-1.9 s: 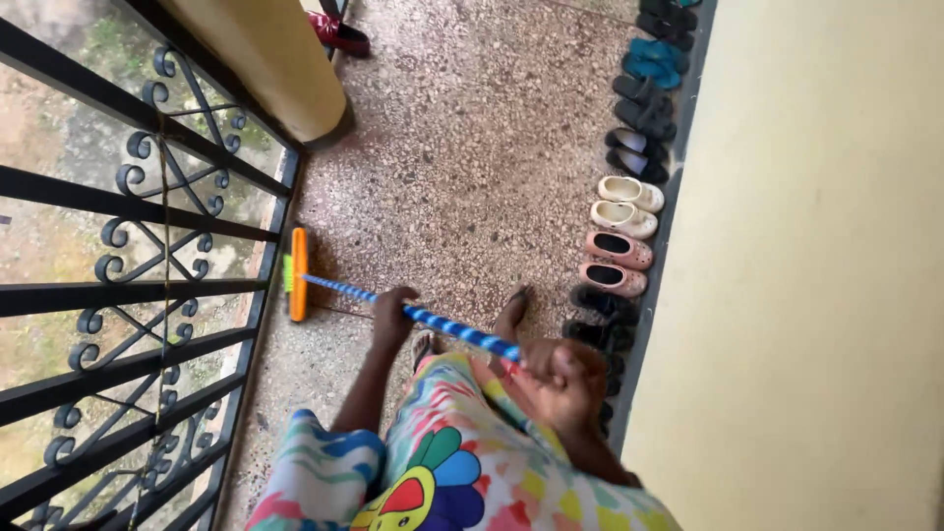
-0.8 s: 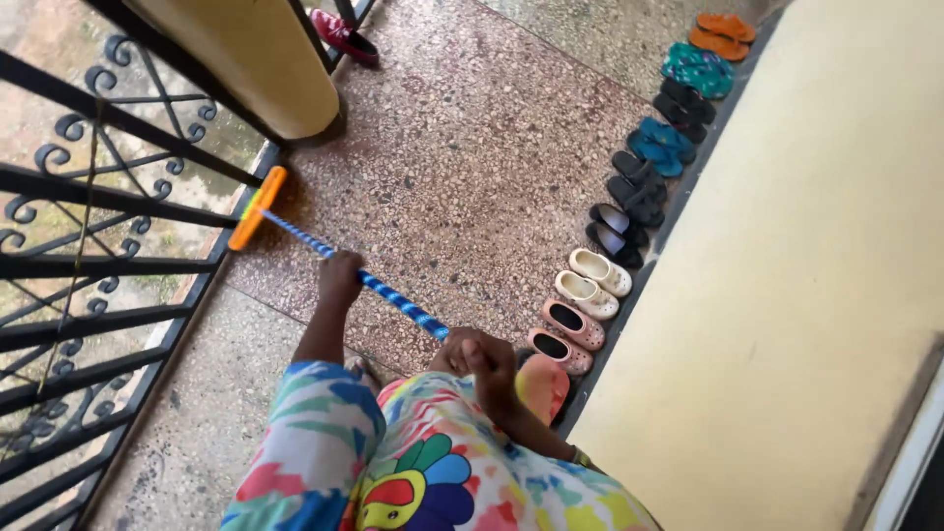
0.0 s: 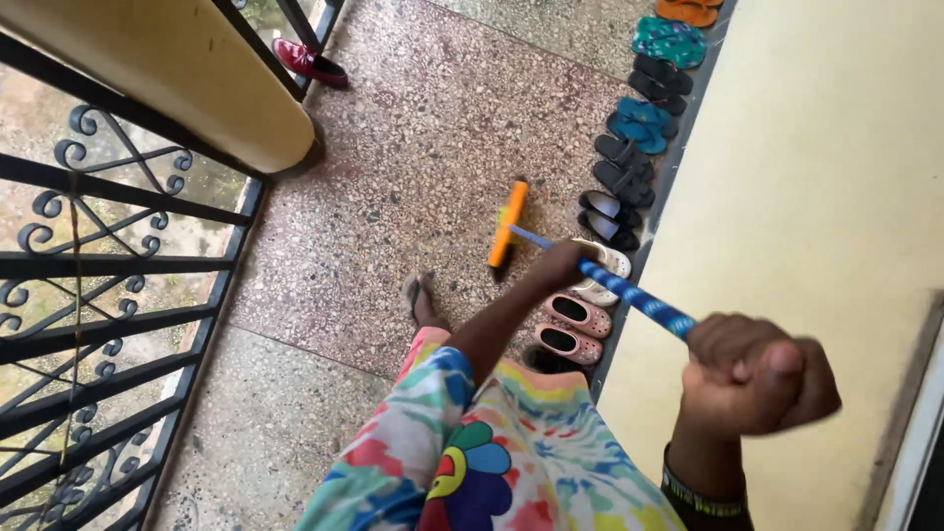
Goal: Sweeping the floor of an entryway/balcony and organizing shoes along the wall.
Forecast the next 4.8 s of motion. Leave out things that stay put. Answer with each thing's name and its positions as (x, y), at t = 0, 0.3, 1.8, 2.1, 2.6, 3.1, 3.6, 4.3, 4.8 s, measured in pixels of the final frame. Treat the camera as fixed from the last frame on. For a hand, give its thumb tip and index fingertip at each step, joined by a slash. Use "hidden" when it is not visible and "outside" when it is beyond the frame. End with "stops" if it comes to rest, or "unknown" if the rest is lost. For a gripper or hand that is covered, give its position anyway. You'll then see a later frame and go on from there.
orange broom with blue striped handle: (588, 268) (465, 208) (664, 136) (548, 102) (643, 51) outside outside outside outside
left hand: (594, 273)/(600, 267) (490, 214)/(481, 218) (660, 190)/(659, 186) (541, 143)/(537, 142) (623, 105)/(628, 95) (594, 34)/(591, 32) outside outside outside
right hand: (786, 348)/(758, 380) (603, 189)/(589, 230) (871, 47)/(902, 85) (761, 33)/(736, 81) outside outside outside outside outside

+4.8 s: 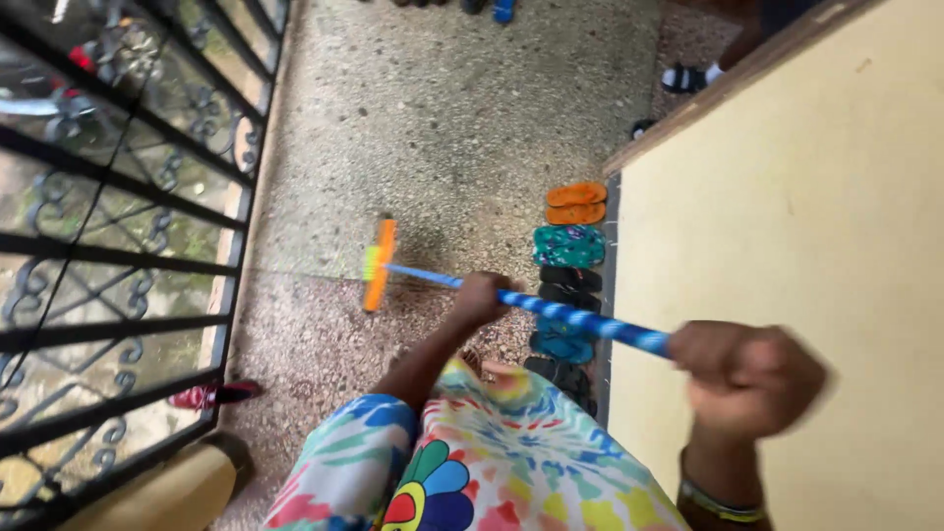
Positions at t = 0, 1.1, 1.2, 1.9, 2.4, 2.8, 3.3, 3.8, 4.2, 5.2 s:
orange broom with blue striped handle: (507, 296) (431, 161) (487, 161) (424, 91) outside outside outside outside outside outside
left hand: (520, 291)/(508, 294) (444, 197)/(446, 194) (495, 201)/(495, 198) (427, 131)/(421, 130) (536, 15)/(511, 35) (570, 18)/(566, 22) (383, 0)/(377, 1) outside outside outside
right hand: (761, 349)/(739, 383) (626, 133)/(608, 175) (729, 118)/(699, 170) (544, 61)/(535, 84) outside outside outside outside outside outside

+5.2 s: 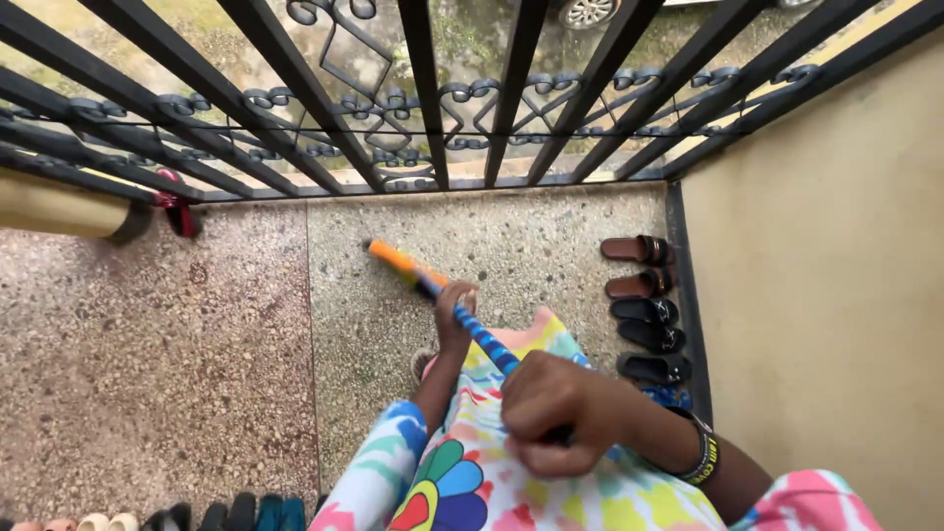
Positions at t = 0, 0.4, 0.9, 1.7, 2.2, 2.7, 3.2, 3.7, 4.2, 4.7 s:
orange broom with blue striped handle: (463, 316) (437, 326) (363, 340) (279, 292) (328, 405) (335, 304) (360, 289) (390, 351) (380, 272) (388, 466)
left hand: (473, 291)/(472, 289) (478, 318)/(461, 316) (379, 358)/(375, 352) (343, 255)/(350, 267) (368, 375)/(373, 386) (364, 277)/(366, 286) (407, 253)/(407, 267) (416, 320)/(419, 330) (418, 231)/(416, 236) (412, 402)/(413, 414)
right hand: (515, 446)/(557, 427) (479, 530)/(541, 496) (166, 392)/(182, 409) (143, 203)/(128, 172) (235, 247)/(267, 249) (275, 254)/(308, 233) (307, 152)/(325, 154) (359, 231)/(374, 238) (398, 254)/(395, 226) (375, 428)/(408, 394)

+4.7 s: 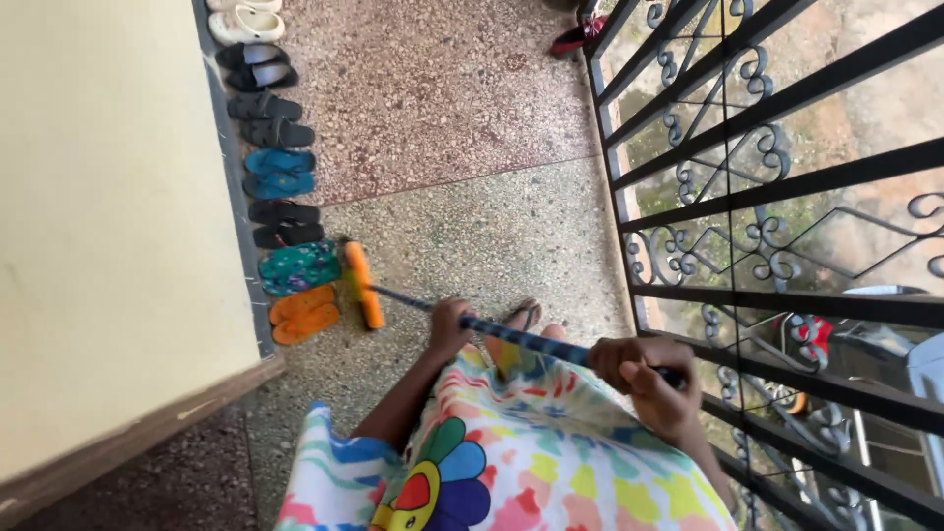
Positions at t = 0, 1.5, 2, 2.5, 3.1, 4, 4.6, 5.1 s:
orange broom with blue striped handle: (469, 322) (668, 144) (569, 254) (530, 337) (710, 524) outside outside (686, 498)
left hand: (482, 312)/(470, 314) (655, 181)/(640, 175) (568, 281)/(551, 274) (516, 342)/(515, 329) (662, 466)/(659, 460) (634, 485)/(623, 478) (656, 510)/(628, 499) (668, 467)/(643, 454)
right hand: (640, 371)/(656, 388) (736, 204)/(757, 207) (759, 444)/(758, 444) (676, 487)/(671, 520) outside outside outside outside

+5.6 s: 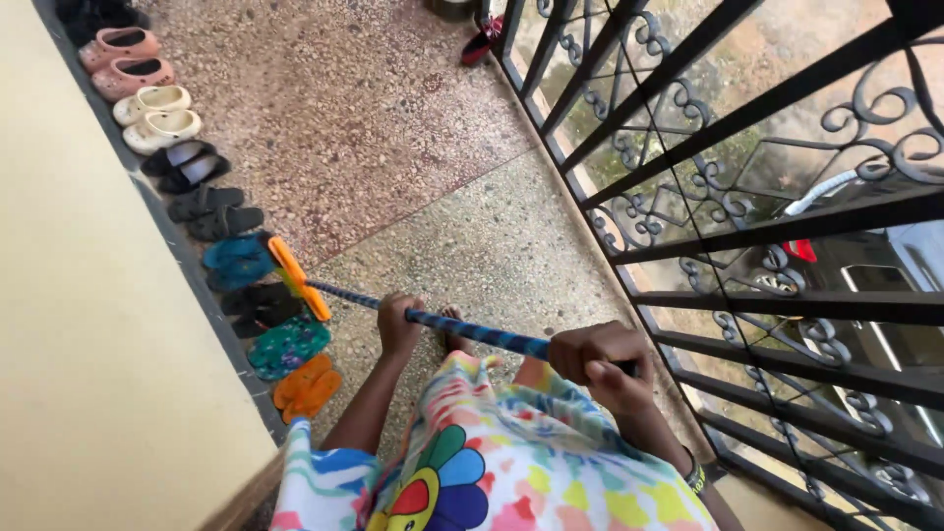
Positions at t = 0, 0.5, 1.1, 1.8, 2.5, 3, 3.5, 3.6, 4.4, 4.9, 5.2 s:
orange broom with blue striped handle: (415, 314) (517, 250) (341, 206) outside outside outside outside outside outside outside outside
left hand: (429, 299)/(419, 312) (559, 261)/(542, 255) (388, 225)/(381, 233) (493, 50)/(481, 46) (380, 60)/(368, 61) (421, 43)/(418, 33) (282, 32)/(271, 32) (306, 23)/(294, 27) outside outside outside
right hand: (598, 376)/(608, 387) (439, 410)/(474, 399) (456, 156)/(490, 181) outside outside outside outside outside outside outside outside

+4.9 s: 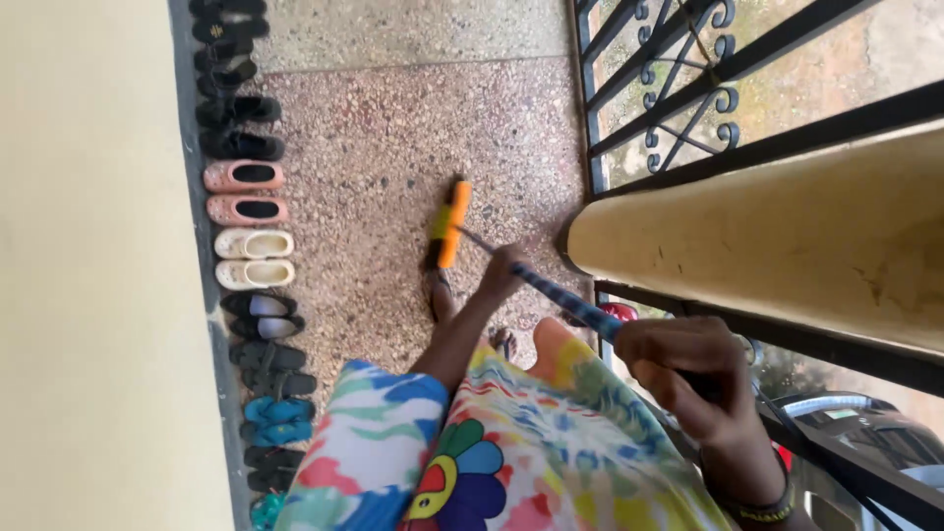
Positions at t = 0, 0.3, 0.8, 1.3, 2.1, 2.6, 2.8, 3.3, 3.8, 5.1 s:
orange broom with blue striped handle: (522, 271) (523, 231) (403, 227) (572, 143) (612, 49) (449, 18) outside outside outside outside
left hand: (525, 268)/(516, 268) (541, 248)/(529, 246) (430, 246)/(418, 252) (591, 196)/(576, 193) (613, 116)/(607, 108) (469, 72)/(461, 72) (397, 67)/(386, 67) outside outside outside
right hand: (632, 386)/(641, 384) (590, 414)/(628, 398) (542, 213)/(545, 237) (627, 202)/(675, 207) outside outside/(688, 4) outside outside outside outside

